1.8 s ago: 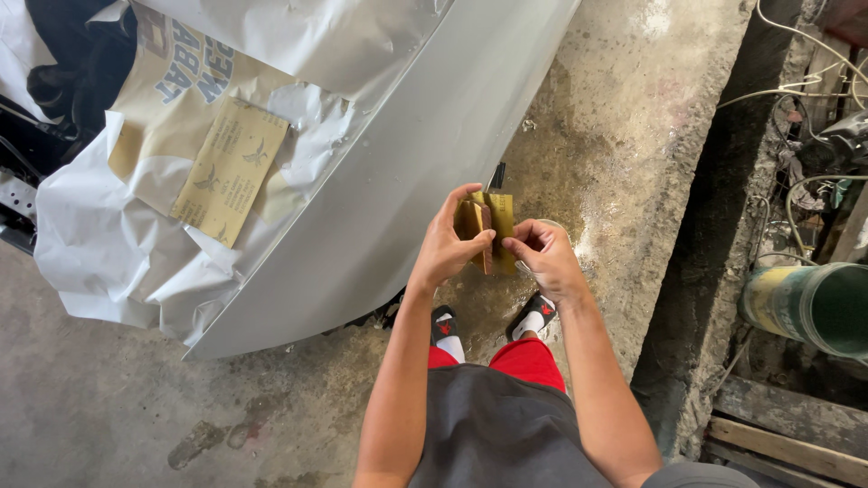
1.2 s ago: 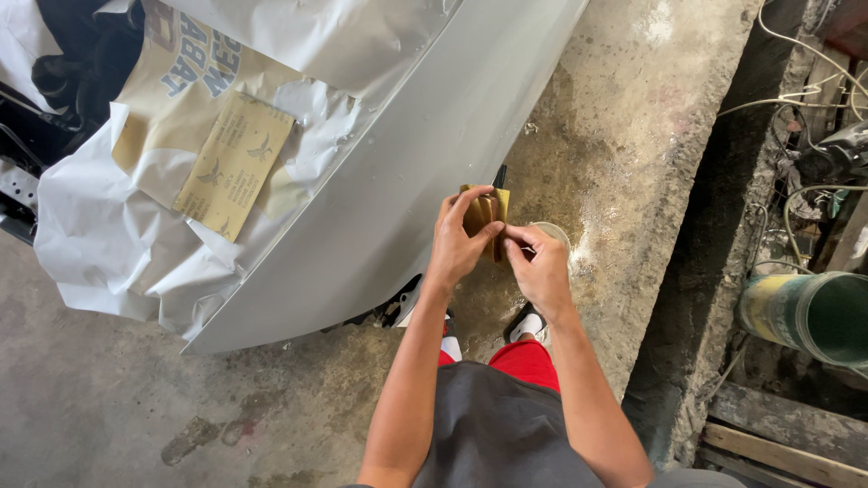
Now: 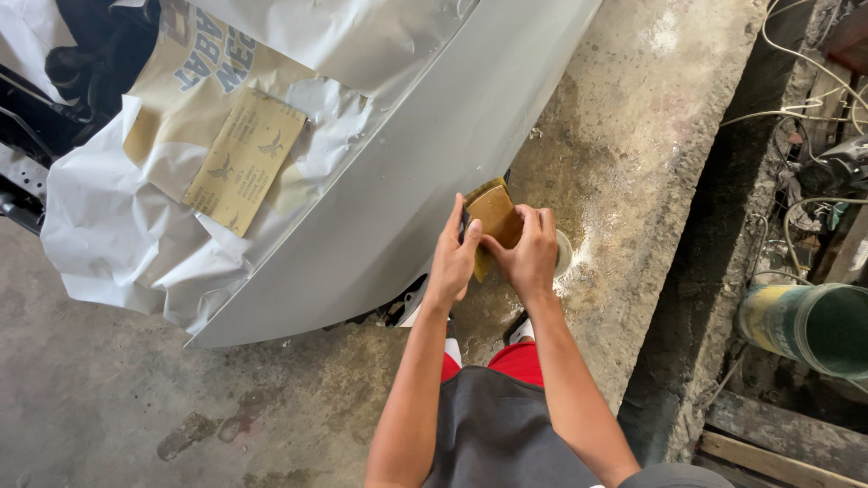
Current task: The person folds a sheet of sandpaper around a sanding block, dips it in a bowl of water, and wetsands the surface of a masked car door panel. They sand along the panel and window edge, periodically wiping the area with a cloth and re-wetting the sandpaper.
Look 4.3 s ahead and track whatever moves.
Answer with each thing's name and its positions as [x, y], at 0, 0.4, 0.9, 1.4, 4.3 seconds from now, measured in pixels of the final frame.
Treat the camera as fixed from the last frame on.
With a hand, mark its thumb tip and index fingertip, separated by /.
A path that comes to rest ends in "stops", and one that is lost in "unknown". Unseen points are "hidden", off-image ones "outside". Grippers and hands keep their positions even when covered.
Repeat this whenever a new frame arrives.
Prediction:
sanding block wrapped in black sandpaper: [492, 222] [504, 217] [492, 229] [466, 215] [545, 254]
left hand: [472, 220]/[459, 196] [482, 228]/[479, 207] [487, 231]/[472, 218] [466, 219]/[452, 206] [340, 178]/[310, 140]
right hand: [483, 237]/[519, 209] [495, 231]/[522, 216] [479, 257]/[510, 221] [458, 238]/[475, 203] [536, 264]/[548, 251]

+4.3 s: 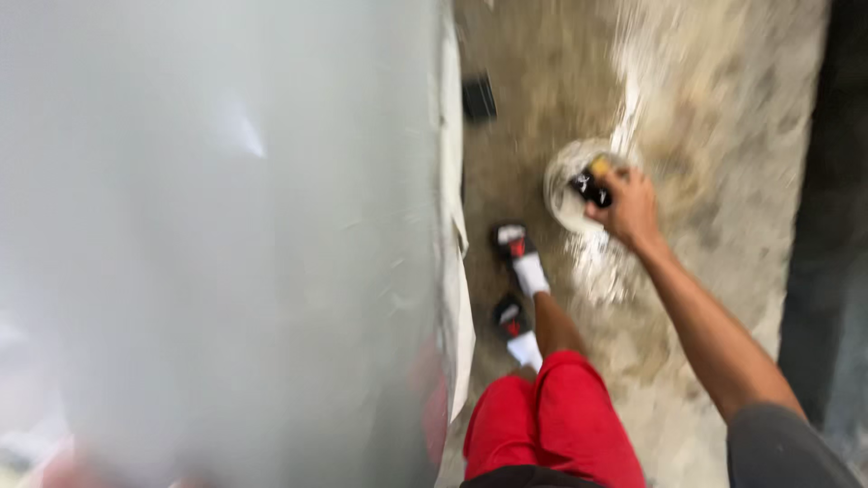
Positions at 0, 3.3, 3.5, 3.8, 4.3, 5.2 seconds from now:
sanding block wrapped in black sandpaper: [593, 184] outside [398, 236] [358, 315] [367, 259] [385, 150]
left hand: [206, 429]/[119, 422] [215, 396]/[189, 383] [219, 369]/[190, 356] [211, 358]/[179, 341] [227, 352]/[207, 330] [225, 362]/[210, 338]
right hand: [585, 206]/[595, 177] [433, 52]/[446, 29] [370, 263]/[399, 181] [332, 351]/[369, 283] unknown

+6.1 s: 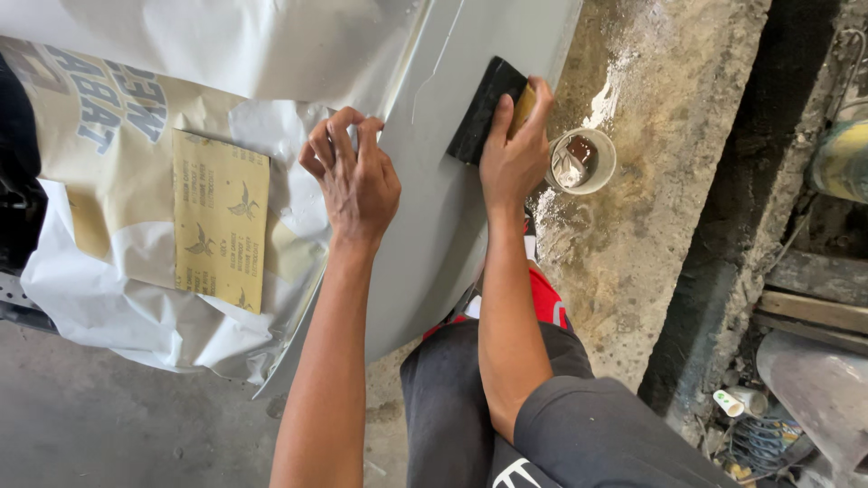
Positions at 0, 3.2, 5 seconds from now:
sanding block wrapped in black sandpaper: [491, 111] [535, 47] [534, 14]
right hand: [507, 95]/[536, 75] [531, 14]/[550, 18] [516, 4]/outside

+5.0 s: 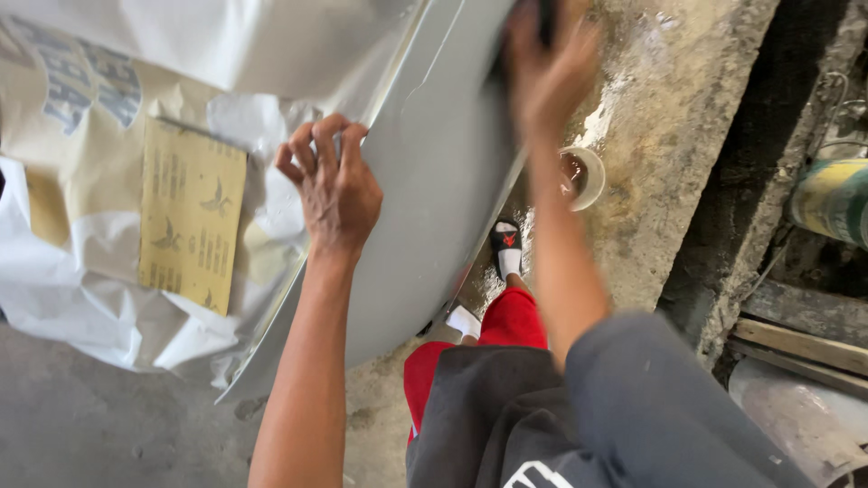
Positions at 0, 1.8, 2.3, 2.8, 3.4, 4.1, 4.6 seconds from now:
sanding block wrapped in black sandpaper: [532, 30] hidden outside outside outside outside [536, 156]
left hand: [344, 161]/[360, 135] [283, 254]/[296, 223] [281, 257]/[292, 238] [327, 151]/[358, 127] outside outside outside
right hand: [514, 18]/[574, 14] outside outside outside outside outside [530, 144]/[550, 122]

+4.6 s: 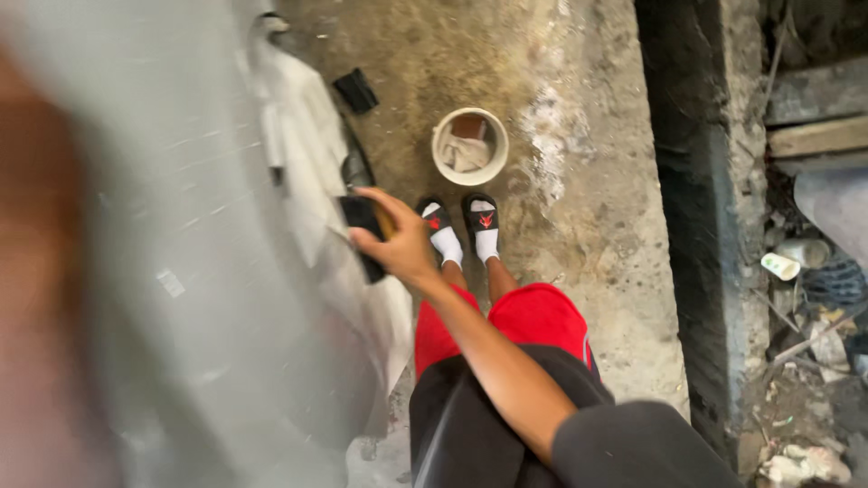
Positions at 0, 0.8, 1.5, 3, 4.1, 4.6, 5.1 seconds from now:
sanding block wrapped in black sandpaper: [368, 230] [550, 226] [470, 145] [96, 228] [238, 317] [166, 109] [138, 21]
off-white wiping cloth: [465, 153] [477, 164] [206, 172] outside [233, 453] [245, 470] [63, 333]
left hand: [167, 90]/[163, 66] [481, 158]/[483, 151] [192, 182]/[186, 149] outside [249, 442]/[216, 464] [248, 461]/[223, 481] [101, 318]/[35, 352]
right hand: [351, 228]/[359, 186] [558, 210]/[546, 193] [458, 139]/[438, 85] [100, 257]/[24, 208] [238, 324]/[201, 296] [151, 119]/[146, 55] outside

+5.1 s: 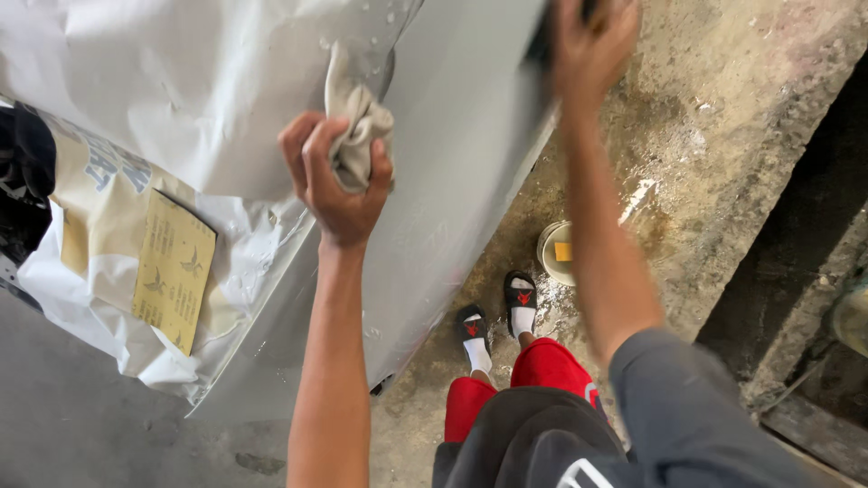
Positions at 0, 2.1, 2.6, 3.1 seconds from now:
sanding block wrapped in black sandpaper: [563, 24] outside hidden hidden
off-white wiping cloth: [355, 125] outside outside outside
left hand: [378, 138]/[345, 120] outside outside outside

